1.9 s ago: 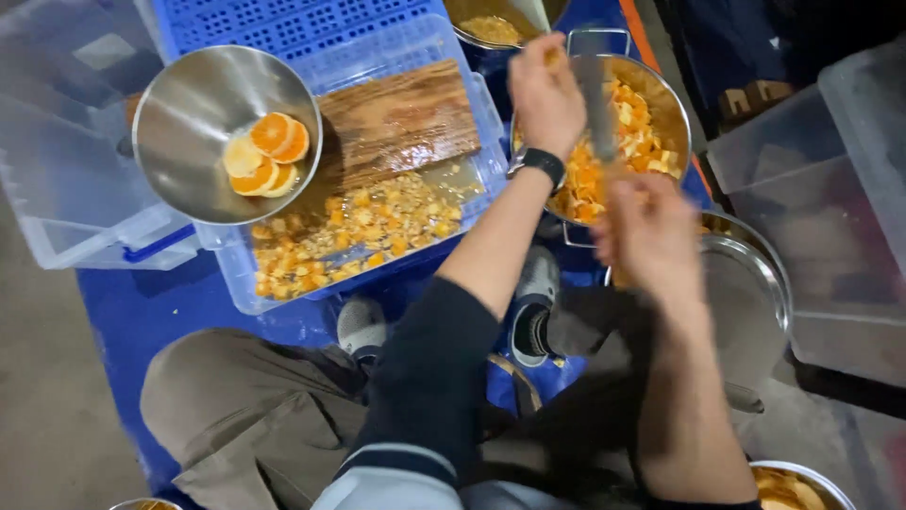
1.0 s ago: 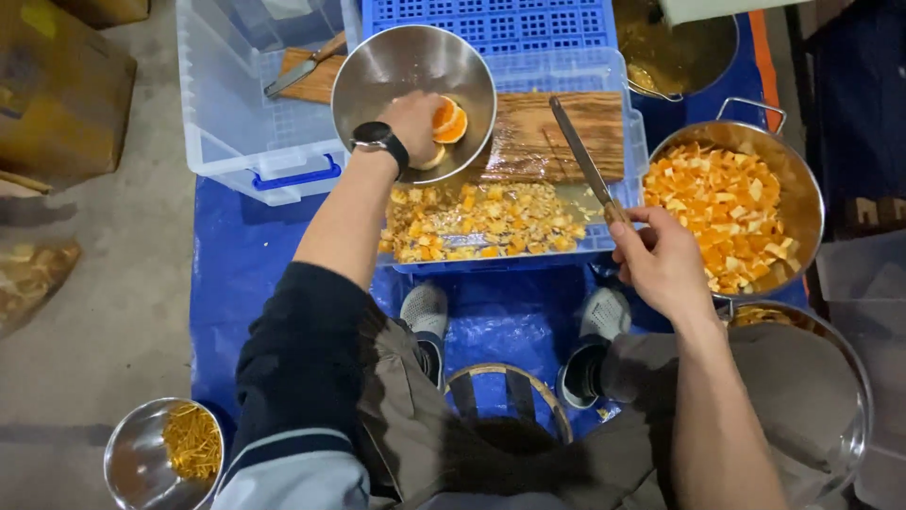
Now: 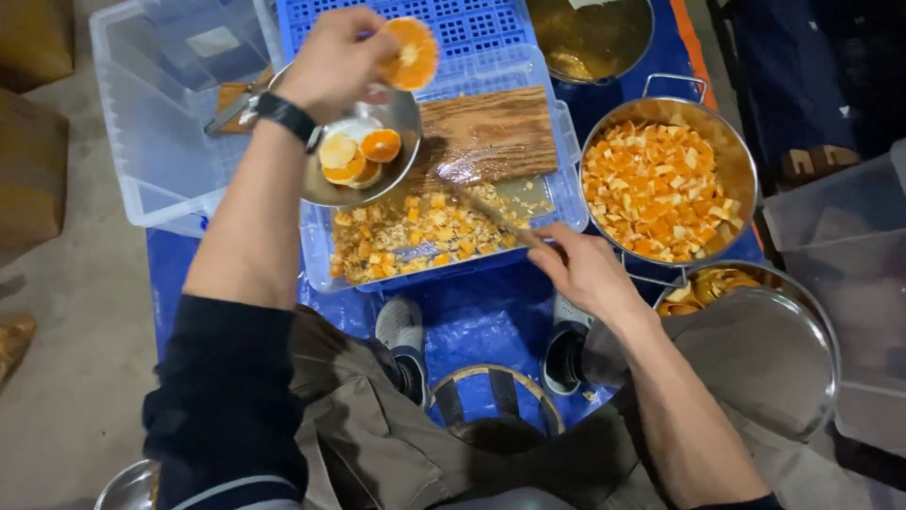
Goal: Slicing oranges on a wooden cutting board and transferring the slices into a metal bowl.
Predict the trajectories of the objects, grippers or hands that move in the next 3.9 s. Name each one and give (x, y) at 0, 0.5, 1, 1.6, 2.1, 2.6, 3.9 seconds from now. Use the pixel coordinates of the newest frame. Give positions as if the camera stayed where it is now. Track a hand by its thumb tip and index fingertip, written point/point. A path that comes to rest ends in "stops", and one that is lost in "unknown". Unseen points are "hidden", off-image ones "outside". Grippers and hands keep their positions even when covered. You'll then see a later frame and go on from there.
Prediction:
knife with wooden handle: (510, 227) (568, 184) (521, 187) (529, 206) (487, 168) (542, 225) (509, 163)
orange slice: (406, 54) (499, 141) (494, 139) (490, 144) (490, 143) (490, 148) (502, 144)
left hand: (391, 37)/(395, 50) (495, 124)/(486, 135) (494, 160)/(492, 155) (488, 162)/(483, 152) (487, 161)/(480, 159) (477, 150)/(483, 136) (502, 159)/(498, 149)
right hand: (533, 253)/(533, 237) (585, 226)/(585, 224) (538, 225)/(547, 218) (547, 256)/(552, 250) (499, 201)/(511, 195) (573, 284)/(576, 278) (522, 198)/(527, 198)

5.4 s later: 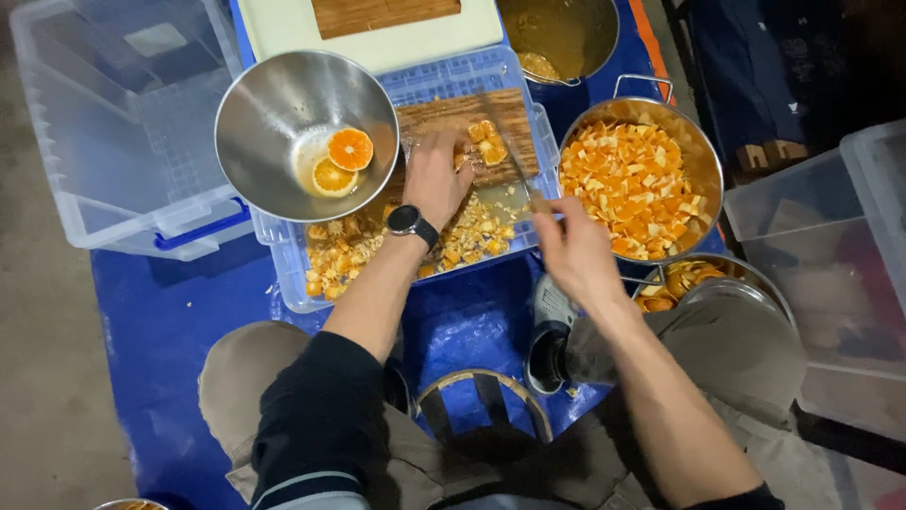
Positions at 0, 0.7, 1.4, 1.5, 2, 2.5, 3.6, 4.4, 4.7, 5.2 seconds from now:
knife with wooden handle: (522, 177) (522, 215) (705, 175) (673, 173) (579, 167) (494, 233) (490, 179) (535, 245) (515, 208) (494, 205)
orange slice: (350, 149) (350, 149) (350, 149) (350, 149) (358, 144) (358, 94) (460, 144) (462, 142) stops
left hand: (465, 166)/(464, 145) (488, 124)/(485, 113) (662, 144)/(654, 126) (629, 128)/(642, 125) (367, 156)/(338, 120) (367, 87)/(347, 66) (456, 141)/(439, 136) stops
right hand: (534, 222)/(540, 215) (540, 233)/(526, 237) (711, 214)/(703, 224) (683, 212)/(676, 215) (600, 209)/(600, 201) (525, 260)/(524, 242) (508, 222)/(518, 213) (553, 276)/(558, 272) (544, 269)/(548, 254) (513, 251)/(518, 243)

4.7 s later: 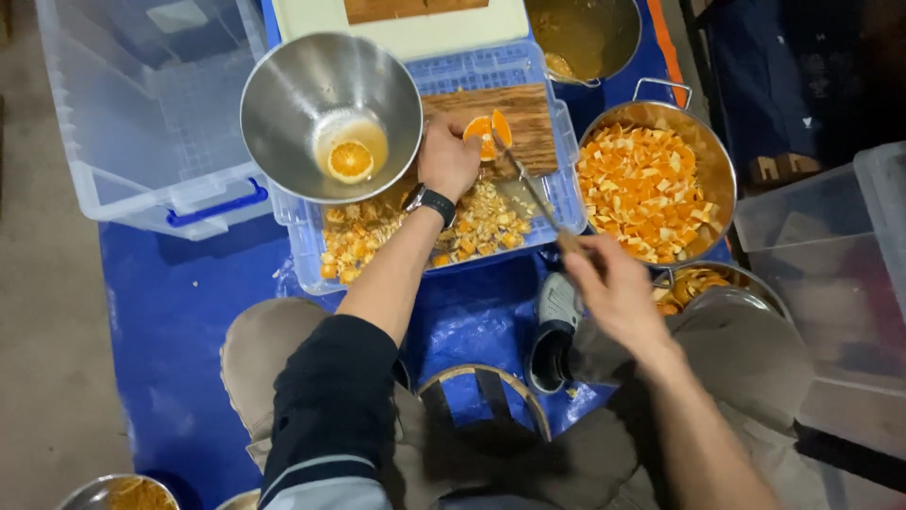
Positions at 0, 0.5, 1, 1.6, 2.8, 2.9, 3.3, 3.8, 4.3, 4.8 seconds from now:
knife with wooden handle: (538, 201) (517, 197) (518, 201) (605, 201) (523, 194) (522, 195) (509, 165) (524, 164) (515, 199) (510, 196)
orange slice: (487, 135) (490, 132) (490, 133) (506, 140) (496, 148) (495, 149) (498, 147) stops
left hand: (476, 135)/(464, 131) (480, 136)/(467, 132) (475, 137)/(469, 133) (493, 142)/(508, 128) (497, 166)/(484, 149) (498, 164)/(485, 151) (495, 160)/(481, 152) (499, 160)/(486, 141) (483, 163)/(476, 156) (480, 164)/(478, 156)
right hand: (564, 264)/(568, 249) (534, 243)/(538, 237) (537, 249)/(538, 245) (621, 266)/(623, 257) (544, 253)/(543, 253) (542, 256)/(542, 253) (515, 204)/(517, 202) (537, 207)/(541, 205) (536, 254)/(536, 254) (528, 242)/(530, 240)

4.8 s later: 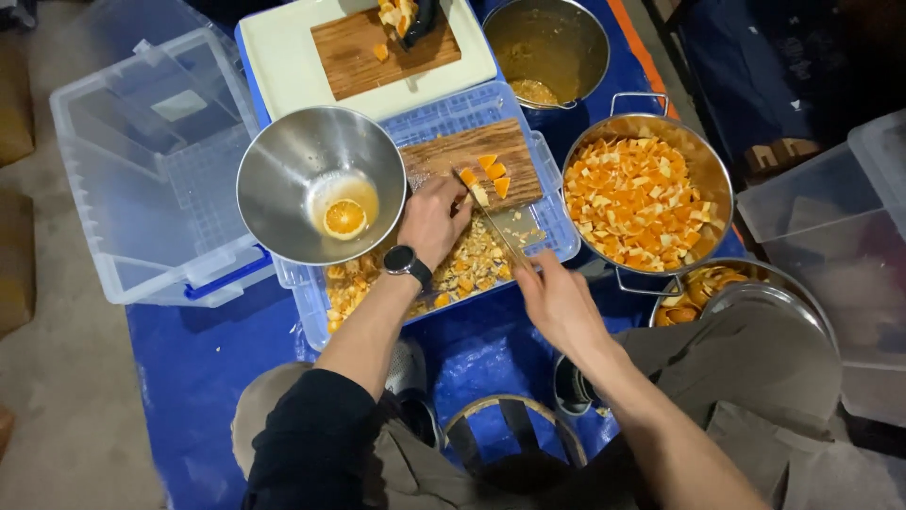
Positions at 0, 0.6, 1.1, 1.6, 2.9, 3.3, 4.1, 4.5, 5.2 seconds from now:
knife with wooden handle: (497, 232) (557, 211) (532, 237) (701, 191) (687, 192) (657, 185) (588, 207) (545, 214) (526, 223)
orange slice: (483, 180) (493, 175) (491, 160) (636, 129) hidden hidden hidden hidden hidden
orange slice: (344, 218) (344, 218) (344, 218) (344, 218) (344, 218) (352, 212) (423, 134) (483, 177) (489, 173)
left hand: (467, 202)/(464, 195) (475, 167)/(473, 154) (495, 150)/(492, 141) (647, 110)/(649, 110) (559, 159)/(558, 142) (367, 235)/(330, 221) (427, 149)/(415, 113) (474, 184)/(468, 167) (496, 190)/(487, 181)
right hand: (519, 274)/(524, 271) (573, 249)/(575, 248) (547, 253)/(533, 259) (710, 235)/(699, 236) (709, 233)/(697, 248) (676, 225)/(661, 227) (611, 248)/(599, 265) (575, 257)/(563, 259) (551, 275)/(551, 270)

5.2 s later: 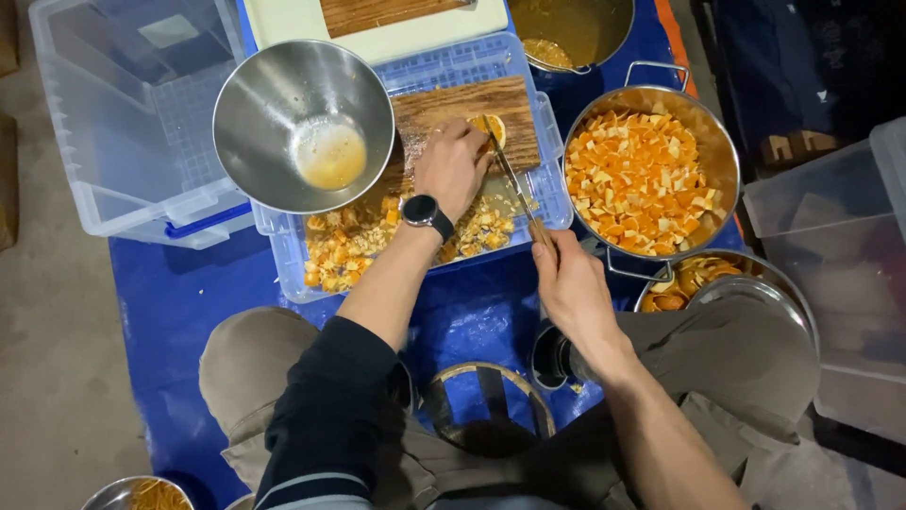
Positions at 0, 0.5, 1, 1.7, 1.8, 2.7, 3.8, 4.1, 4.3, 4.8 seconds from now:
knife with wooden handle: (517, 188) (509, 186) (491, 179) (562, 238) (558, 228) (498, 175) (481, 166) (497, 183) (530, 156) (538, 204)
left hand: (491, 151)/(484, 141) (488, 156)/(483, 147) (479, 156)/(475, 153) (479, 147)/(488, 135) (480, 156)/(480, 130) (485, 154)/(480, 140) (471, 158)/(466, 141) (469, 161)/(461, 141) (474, 151)/(473, 124) (501, 116)/(493, 100)
right hand: (536, 245)/(538, 241) (522, 239)/(529, 239) (497, 230)/(511, 229) (579, 292)/(579, 290) (578, 273)/(572, 276) (505, 223)/(516, 220) (490, 211)/(496, 212) (508, 235)/(516, 241) (539, 210)/(543, 207) (552, 228)/(542, 227)

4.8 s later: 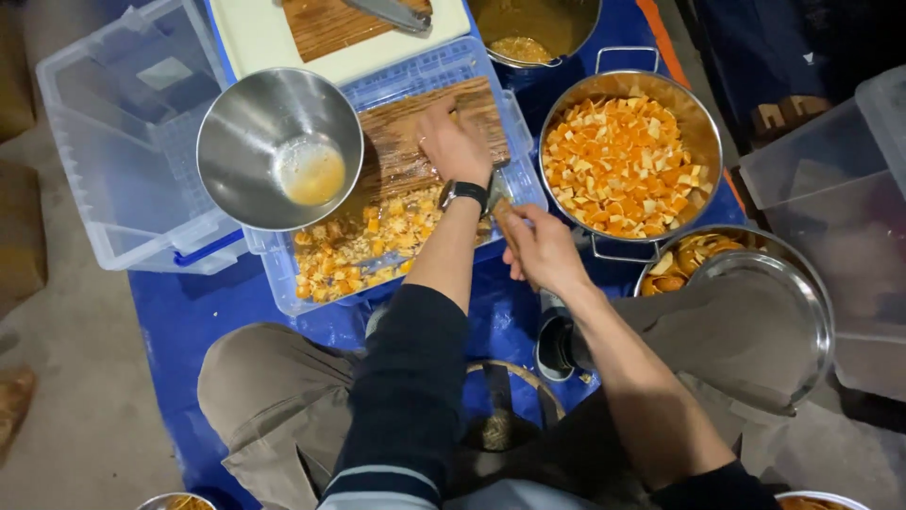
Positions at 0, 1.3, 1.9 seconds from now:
knife with wooden handle: (497, 195) (555, 154) (509, 156)
left hand: (463, 115)/(453, 100) (427, 129)/(420, 111) (362, 154)/(354, 155)
right hand: (511, 217)/(505, 217) (579, 196)/(579, 205) (537, 187)/(536, 220)

